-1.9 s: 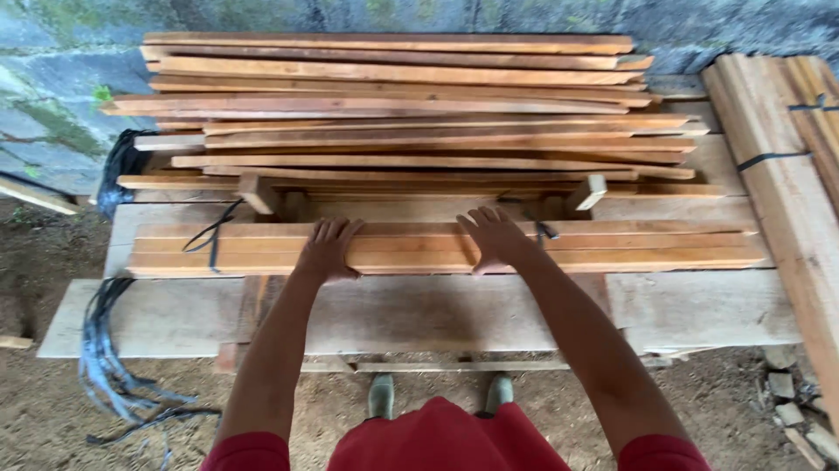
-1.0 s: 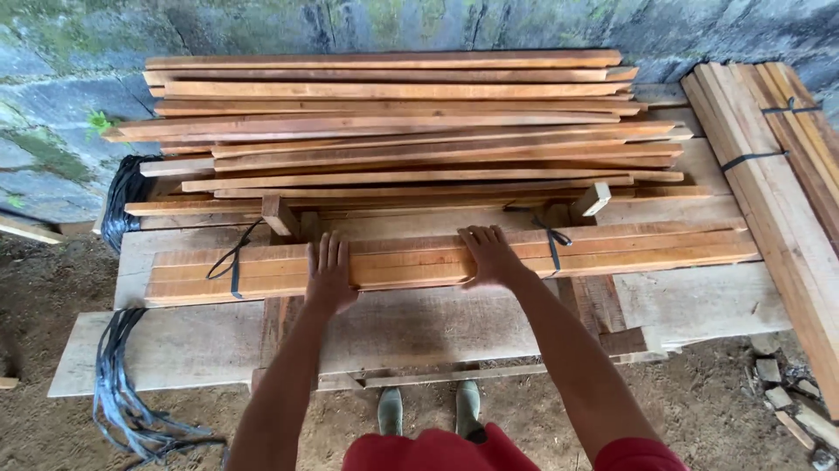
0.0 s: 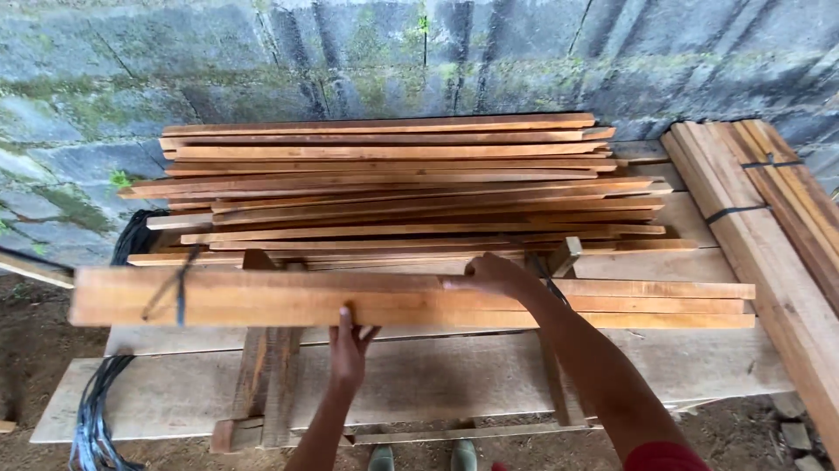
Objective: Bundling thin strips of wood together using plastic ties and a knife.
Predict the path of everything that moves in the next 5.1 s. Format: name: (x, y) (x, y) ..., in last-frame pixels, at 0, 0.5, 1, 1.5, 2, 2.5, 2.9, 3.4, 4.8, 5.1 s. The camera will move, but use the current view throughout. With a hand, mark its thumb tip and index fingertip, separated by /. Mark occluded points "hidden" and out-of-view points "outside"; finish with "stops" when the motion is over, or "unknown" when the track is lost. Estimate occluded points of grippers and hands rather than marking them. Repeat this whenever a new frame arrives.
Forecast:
tied bundle of orange-brown wood strips: (426, 301) (488, 262) (532, 286) (712, 331) outside outside (831, 336) (824, 330) outside outside
left hand: (343, 311)/(349, 305) (349, 242)/(367, 222) (395, 248)/(418, 229) (591, 252)/(589, 241) (781, 266)/(750, 268) outside/(779, 264) (802, 247)/(749, 266) (770, 291)/(815, 276) (809, 292)/outside (831, 302)/outside
right hand: (446, 284)/(477, 290) (508, 266)/(548, 251) (565, 324)/(623, 314) (767, 360)/(787, 364) outside outside outside (831, 329)/outside outside outside

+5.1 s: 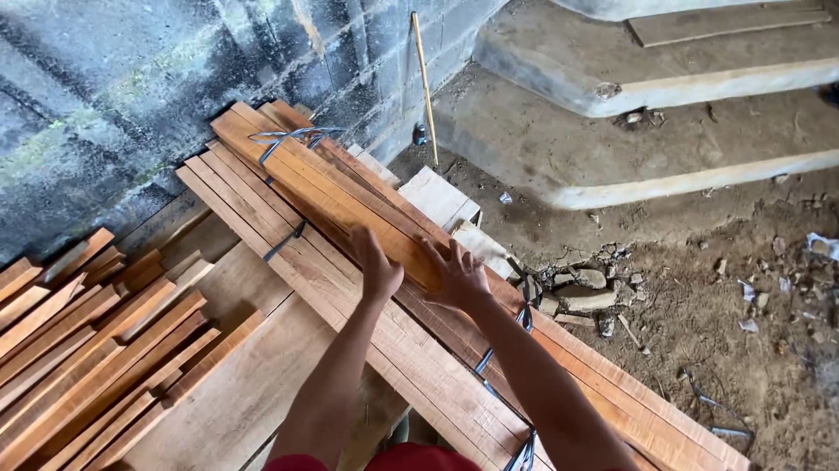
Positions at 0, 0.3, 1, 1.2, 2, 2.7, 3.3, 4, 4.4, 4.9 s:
tied bundle of orange-brown wood strips: (427, 258) (433, 249) (448, 258) (448, 260) (449, 256) (450, 248) (451, 256) (449, 248) stops
left hand: (398, 262)/(374, 222) (411, 237)/(370, 209) (417, 243)/(405, 215) (416, 246)/(404, 220) (427, 253)/(411, 222) (428, 248)/(409, 215) (424, 258)/(410, 223) (414, 285)/(411, 259) (323, 343)/(310, 313) outside
right hand: (418, 299)/(429, 238) (431, 284)/(431, 231) (436, 285)/(434, 232) (433, 289)/(436, 240) (442, 283)/(442, 237) (445, 279)/(441, 234) (444, 281)/(441, 233) (432, 280)/(444, 252) (369, 302)/(372, 259) outside/(179, 409)

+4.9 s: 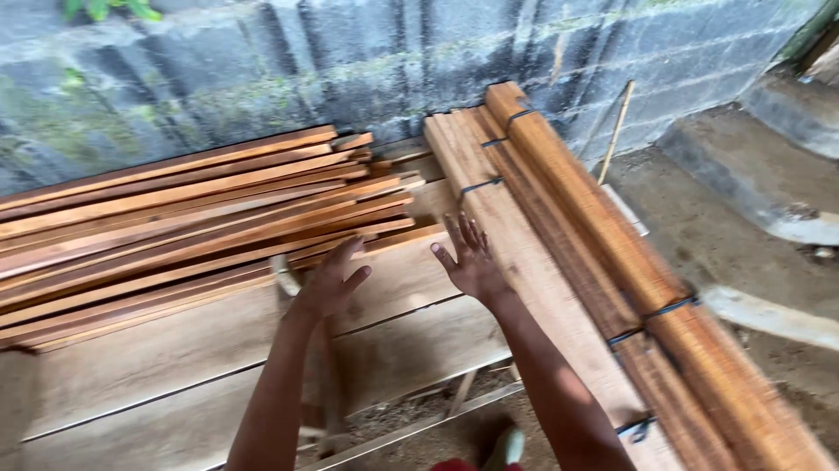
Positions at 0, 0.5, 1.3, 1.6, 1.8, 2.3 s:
left hand: (367, 270)/(362, 239) (195, 335)/(186, 302) (100, 372)/(82, 347) (38, 372)/(35, 345) (22, 376)/(25, 351) (71, 335)/(74, 324)
right hand: (433, 248)/(445, 215) (269, 296)/(283, 254) (201, 293)/(208, 256) (178, 291)/(192, 265) (171, 305)/(190, 285) (211, 285)/(217, 266)

